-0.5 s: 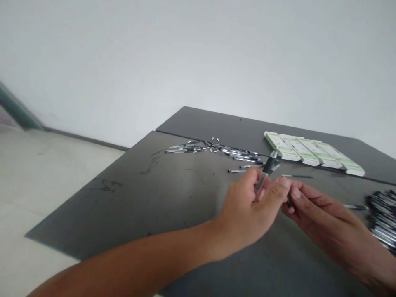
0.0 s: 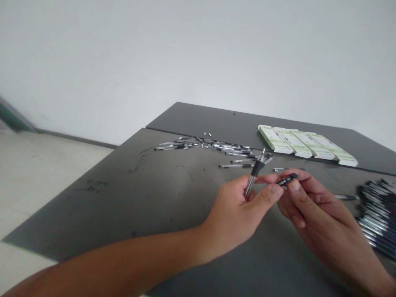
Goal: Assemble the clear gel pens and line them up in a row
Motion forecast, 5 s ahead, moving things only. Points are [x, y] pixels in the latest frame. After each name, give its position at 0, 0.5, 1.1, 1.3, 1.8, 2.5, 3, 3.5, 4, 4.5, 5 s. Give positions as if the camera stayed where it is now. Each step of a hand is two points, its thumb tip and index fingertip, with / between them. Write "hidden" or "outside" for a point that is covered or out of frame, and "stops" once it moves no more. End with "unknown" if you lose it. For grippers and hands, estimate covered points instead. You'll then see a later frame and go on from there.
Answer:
clear gel pen with black grip: [254, 175] [270, 170] [286, 193] [288, 196] [292, 202] [289, 199] [266, 214] [268, 229] [278, 233] [281, 239] [282, 237]
clear pen cap with black clip: [287, 180] [289, 179] hidden hidden hidden hidden [284, 215] [287, 235] [296, 243] [301, 248] [300, 246]
silver cone pen tip: hidden hidden [202, 146] [202, 146] [203, 147] hidden hidden [326, 204] [333, 211] [345, 220] [342, 225]
left hand: [285, 189]/[278, 185] [293, 188]/[287, 197] [295, 199]/[299, 197] [298, 202]/[299, 201] [303, 208]/[299, 199] [294, 207]/[293, 203] [288, 219]/[276, 227] [292, 238]/[276, 251] [303, 246]/[285, 264] [302, 248]/[280, 269] [302, 247]/[282, 269]

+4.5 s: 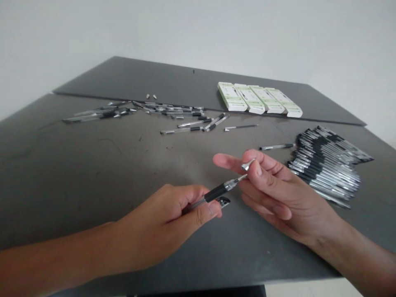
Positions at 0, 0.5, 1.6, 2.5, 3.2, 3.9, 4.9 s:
clear gel pen with black grip: [207, 197] [208, 196] [207, 190] [209, 199] [206, 197] [192, 176] [210, 188]
clear pen cap with black clip: [224, 201] [224, 200] [223, 194] hidden [227, 201] [216, 182] [254, 152]
silver cone pen tip: [247, 166] [242, 172] [225, 167] [238, 177] [232, 175] [206, 150] [229, 168]
left hand: [221, 202]/[204, 225] [221, 202]/[205, 225] [223, 200]/[218, 222] [232, 206]/[223, 229] [231, 203]/[222, 226] [216, 186]/[202, 209] [199, 187]/[187, 228]
right hand: [245, 162]/[241, 162] [242, 170]/[234, 167] [223, 175]/[217, 169] [223, 192]/[214, 171] [229, 176]/[200, 169] [213, 200]/[202, 180] [263, 152]/[250, 140]

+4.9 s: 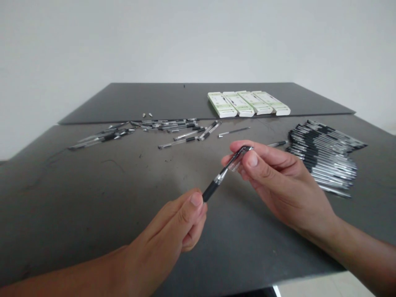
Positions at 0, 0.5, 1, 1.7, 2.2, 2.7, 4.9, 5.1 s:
clear gel pen with black grip: [207, 194] [207, 197] [206, 198] [214, 195] hidden outside [373, 195] [373, 195]
clear pen cap with black clip: [237, 157] [230, 164] [227, 172] [227, 173] outside [301, 192] hidden hidden
left hand: [197, 194]/[190, 236] [196, 196]/[192, 238] [201, 197]/[193, 237] [197, 200]/[194, 236] [190, 187]/[216, 195] [197, 202]/[218, 202] [175, 153]/[171, 175] [132, 132]/[127, 134]
right hand: [244, 156]/[232, 147] [237, 163]/[226, 153] [227, 174]/[213, 164] [218, 199]/[205, 175] [372, 142]/[331, 152] [321, 207]/[311, 197] unknown

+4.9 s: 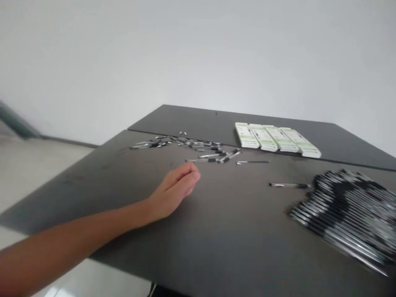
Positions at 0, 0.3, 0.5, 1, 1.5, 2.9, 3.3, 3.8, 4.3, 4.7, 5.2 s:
clear pen barrel with black grip: [202, 161] [202, 161] [202, 161] [202, 161] [198, 160] [190, 146] [180, 136] [178, 137] [190, 140] [201, 155] [207, 184]
thin black ink refill: [254, 162] [254, 162] [254, 162] [254, 162] [254, 162] [254, 162] [254, 162] [252, 163] [251, 158] [266, 146] [315, 163]
left hand: [196, 170]/[190, 185] [170, 146]/[166, 147] [153, 147]/[154, 142] [148, 150]/[149, 144] [144, 148]/[144, 142] [179, 154]/[177, 160] [177, 147]/[177, 148] [178, 149]/[175, 150] [185, 161]/[183, 161] [191, 175]/[190, 174] [194, 189]/[199, 190]

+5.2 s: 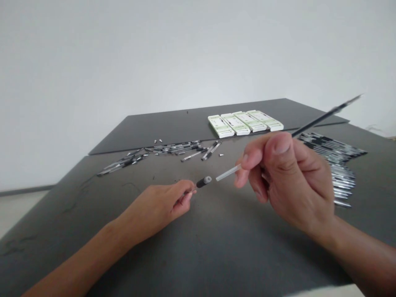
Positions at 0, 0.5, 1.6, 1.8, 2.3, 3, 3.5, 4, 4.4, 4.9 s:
right hand: [271, 138]/[243, 165] [251, 145]/[229, 170] [251, 149]/[229, 168] [249, 149]/[229, 168] [248, 148]/[230, 171] [249, 148]/[230, 171] [231, 159]/[222, 183] [262, 116]/[255, 112] [221, 159]/[220, 153] [220, 155]/[223, 156]

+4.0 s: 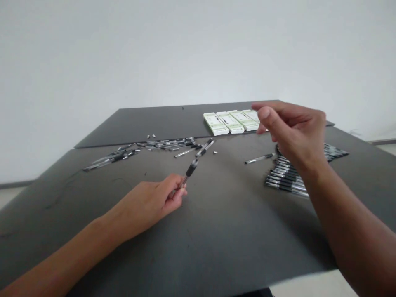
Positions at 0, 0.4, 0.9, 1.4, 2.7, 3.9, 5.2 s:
clear pen barrel with black grip: [186, 177] [189, 175] [188, 176] [185, 172] [189, 180] [195, 182] [203, 188]
thin black ink refill: [186, 177] [189, 175] [188, 176] [185, 172] [189, 180] [195, 182] [203, 188]
silver cone pen tip: [215, 153] [215, 153] [212, 154] [212, 164] [179, 157] [187, 166] [202, 161]
left hand: [180, 192]/[182, 191] [180, 192]/[181, 191] [179, 192]/[179, 193] [179, 190]/[177, 192] [177, 195]/[177, 197] [178, 198]/[178, 202] [200, 210]/[201, 217]
right hand: [256, 114]/[250, 110] [215, 156]/[214, 150] [214, 152]/[216, 153] [216, 162]/[215, 162] [210, 161]/[204, 155] [214, 170]/[211, 162] [200, 170]/[194, 159]

